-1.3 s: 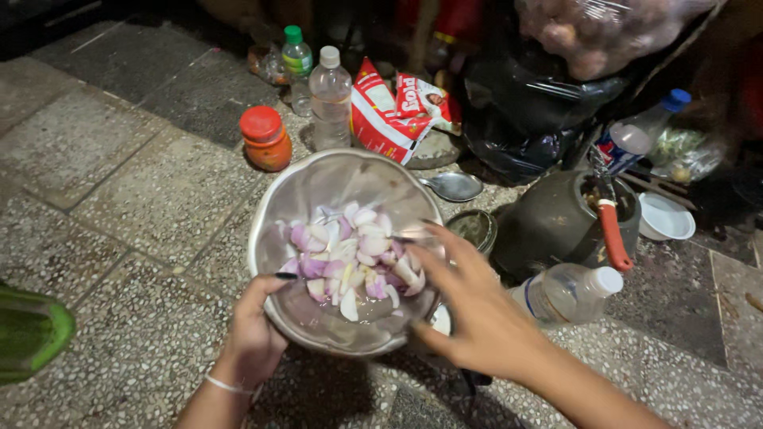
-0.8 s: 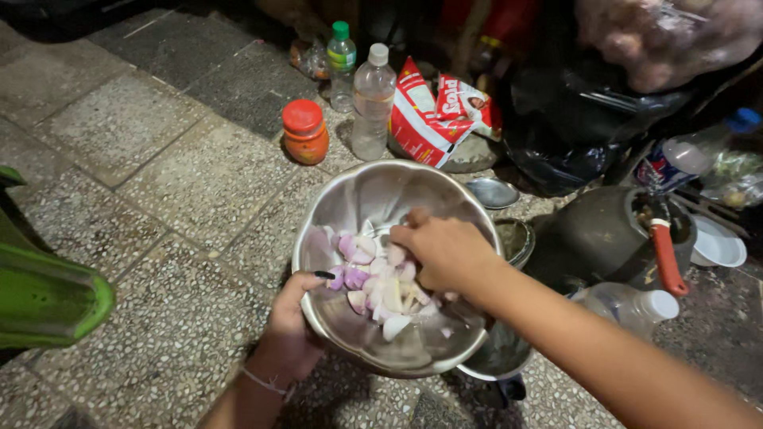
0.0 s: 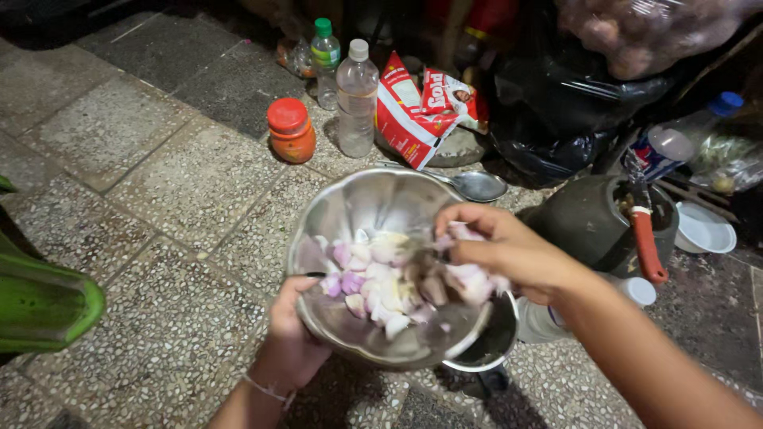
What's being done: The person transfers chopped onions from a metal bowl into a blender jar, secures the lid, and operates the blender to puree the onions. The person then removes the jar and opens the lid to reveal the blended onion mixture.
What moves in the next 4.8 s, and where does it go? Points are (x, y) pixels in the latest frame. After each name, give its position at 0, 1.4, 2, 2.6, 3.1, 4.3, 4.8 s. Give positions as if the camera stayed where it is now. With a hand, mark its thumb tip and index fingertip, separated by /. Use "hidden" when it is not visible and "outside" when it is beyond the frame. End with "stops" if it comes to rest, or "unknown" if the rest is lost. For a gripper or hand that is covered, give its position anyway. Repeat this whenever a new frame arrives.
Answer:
fluted steel bowl: (391, 268) (422, 264) (401, 259) (353, 238) (409, 242) (383, 235) (419, 250)
chopped onion pieces: (411, 276) (395, 271) (412, 274) (358, 251) (386, 251) (361, 247) (378, 248)
left hand: (312, 276)/(360, 271) (339, 271)/(381, 271) (327, 268)/(369, 259) (279, 262)/(317, 250) (329, 247)/(372, 244) (312, 244)/(341, 237) (339, 243)/(377, 240)
right hand: (453, 260)/(441, 241) (418, 301)/(413, 275) (449, 269)/(440, 258) (452, 336)/(443, 301) (411, 305)/(403, 231) (489, 335)/(465, 306) (363, 256)/(367, 243)

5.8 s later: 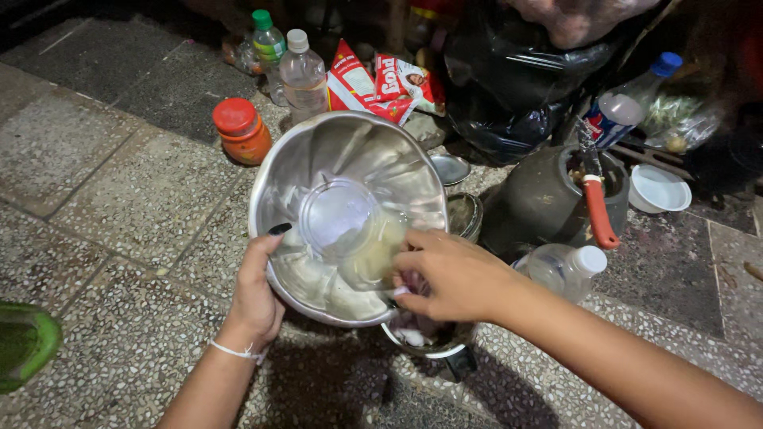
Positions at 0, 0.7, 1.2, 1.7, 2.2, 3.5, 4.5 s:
fluted steel bowl: (347, 218) (361, 230) (345, 222) (364, 233) (400, 241) (336, 221) (323, 218)
chopped onion pieces: (411, 286) (412, 327) stops
left hand: (271, 236)/(295, 230) (281, 247)/(310, 246) (268, 240)/(297, 233) (276, 238)/(316, 228) (299, 241)/(337, 235) (253, 236)/(288, 221) (234, 236)/(276, 221)
right hand: (401, 303)/(405, 282) (361, 291)/(360, 278) (402, 293)/(396, 287) (376, 243)/(359, 229) (351, 236)/(332, 234) (390, 278)/(372, 266) (420, 326)/(408, 316)

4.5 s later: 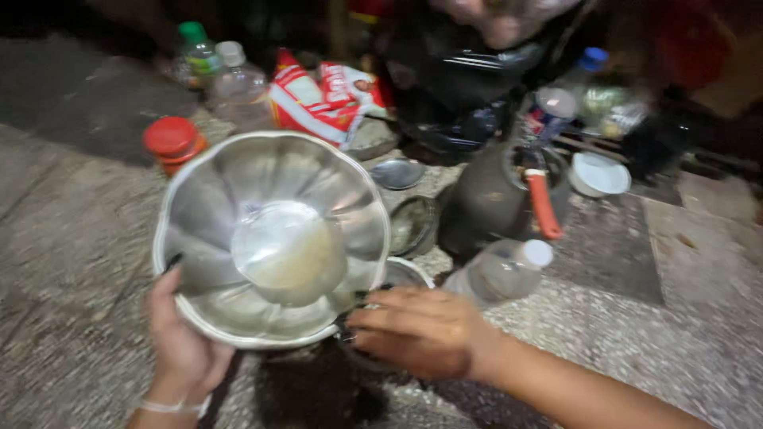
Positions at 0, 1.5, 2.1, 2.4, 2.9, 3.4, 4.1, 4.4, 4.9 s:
fluted steel bowl: (272, 240) (234, 242) (229, 241) (247, 236) (258, 227) (265, 218) (235, 218) (112, 289) (113, 355)
small steel plate of chopped onions: hidden (277, 293) (277, 293) (277, 293) (277, 293) (277, 293) (277, 293) (277, 293) (277, 269)
left hand: (173, 271)/(221, 249) (130, 294)/(174, 259) (169, 283)/(187, 268) (197, 272)/(172, 222) (225, 270)/(180, 200) (247, 283)/(197, 194) (190, 288)/(139, 217) (29, 360)/(75, 316) (25, 421)/(66, 377)
right hand: (376, 342)/(362, 334) (407, 317)/(389, 299) (421, 282)/(407, 257) (410, 283)/(397, 259) (392, 291)/(377, 269) (399, 281)/(386, 259) (372, 382)/(356, 368) (331, 372)/(329, 346) (334, 313)/(316, 315)

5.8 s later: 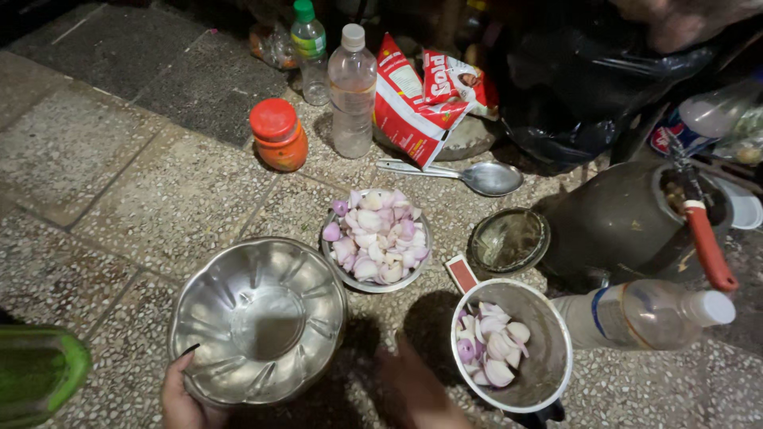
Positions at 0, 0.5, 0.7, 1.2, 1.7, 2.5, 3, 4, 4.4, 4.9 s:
fluted steel bowl: (258, 322) (271, 320) (279, 319) stops
steel blender jar: (510, 346) (510, 346) (510, 346) (511, 334) (502, 337) (535, 388) (519, 370) (516, 373) (494, 355) (513, 353)
domed translucent blender lid: (509, 242) (509, 242) (509, 242) (509, 242) (509, 232) (497, 355) (501, 358) (498, 357) (482, 349) (499, 347)
left hand: (188, 355)/(215, 337) (201, 341)/(185, 323) (221, 331)/(193, 302) (405, 330)/(408, 307) (413, 335)/(417, 312) (444, 278)/(454, 239) (474, 396)/(456, 295) outside/(464, 293) (468, 396)/(459, 299) (493, 407)/(475, 289)
right hand: (393, 320)/(389, 289) (549, 249)/(567, 210) (537, 244)/(546, 210) (519, 314)/(509, 322) (515, 248)/(551, 206) (566, 357)/(567, 341) outside/(543, 411) (514, 424)/(516, 326) (516, 372)/(512, 351) (517, 387)/(512, 313)

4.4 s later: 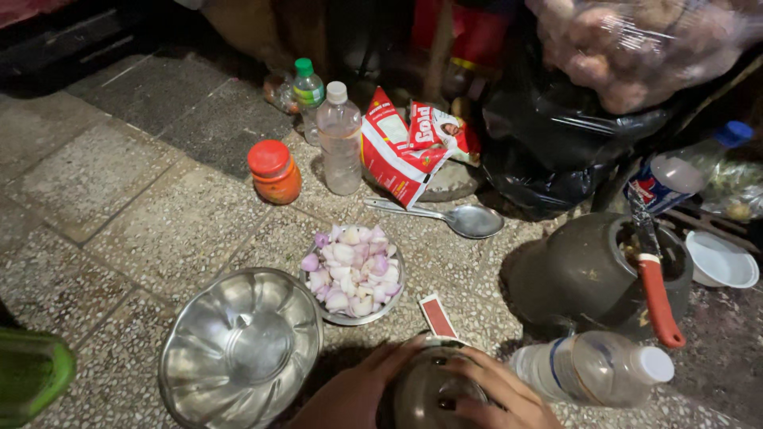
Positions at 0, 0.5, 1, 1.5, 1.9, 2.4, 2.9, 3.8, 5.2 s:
steel blender jar: (435, 391) (445, 388) (439, 389) (439, 372) (447, 364) (448, 341) (455, 374) (459, 368) (459, 368)
domed translucent blender lid: (435, 387) (445, 385) (441, 388) (439, 367) (449, 359) (449, 335) (461, 366) stops
red-handled knife: (649, 265) (649, 265) (649, 265) (649, 265) (649, 265) (649, 265) (649, 267) (484, 257) (363, 272)
left hand: outside/(416, 336) outside/(425, 325) outside/(427, 327) (413, 425)/(422, 311) (412, 417)/(435, 299) (410, 386)/(440, 277) (432, 420)/(412, 298) (390, 403)/(378, 351) (334, 375)/(335, 373)
right hand: (462, 412)/(460, 391) (457, 426)/(458, 351) (452, 401)/(458, 346) (453, 394)/(454, 326) (449, 420)/(480, 304) (452, 395)/(472, 291) (657, 281)/(701, 257) (493, 295)/(494, 267) (417, 287)/(416, 260)

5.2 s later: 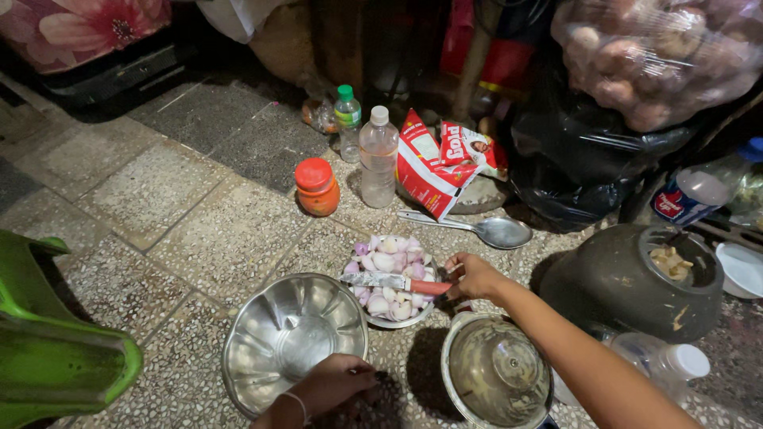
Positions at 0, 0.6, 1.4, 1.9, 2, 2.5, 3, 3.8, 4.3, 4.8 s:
steel blender jar: (496, 375) (496, 375) (492, 386) (699, 231) outside outside (752, 237) (761, 229) (741, 242) (750, 255)
domed translucent blender lid: (500, 372) (500, 372) (499, 379) (729, 172) outside outside outside outside outside outside
clear bottle with white cap and blue band: (650, 365) (650, 365) (650, 365) (650, 365) (650, 365) (650, 365) (650, 365) (587, 306) (546, 250) (587, 242)
left hand: (373, 379)/(373, 379) (372, 379)/(373, 380) (469, 422)/(476, 333) (666, 283)/(641, 151) (741, 261)/(692, 141) outside/(735, 162) outside/(692, 218) (595, 292)/(589, 265) (546, 238)/(531, 209) outside
right hand: (450, 298)/(448, 273) (450, 304)/(452, 274) outside/(539, 359) (753, 282)/outside outside outside outside outside outside outside

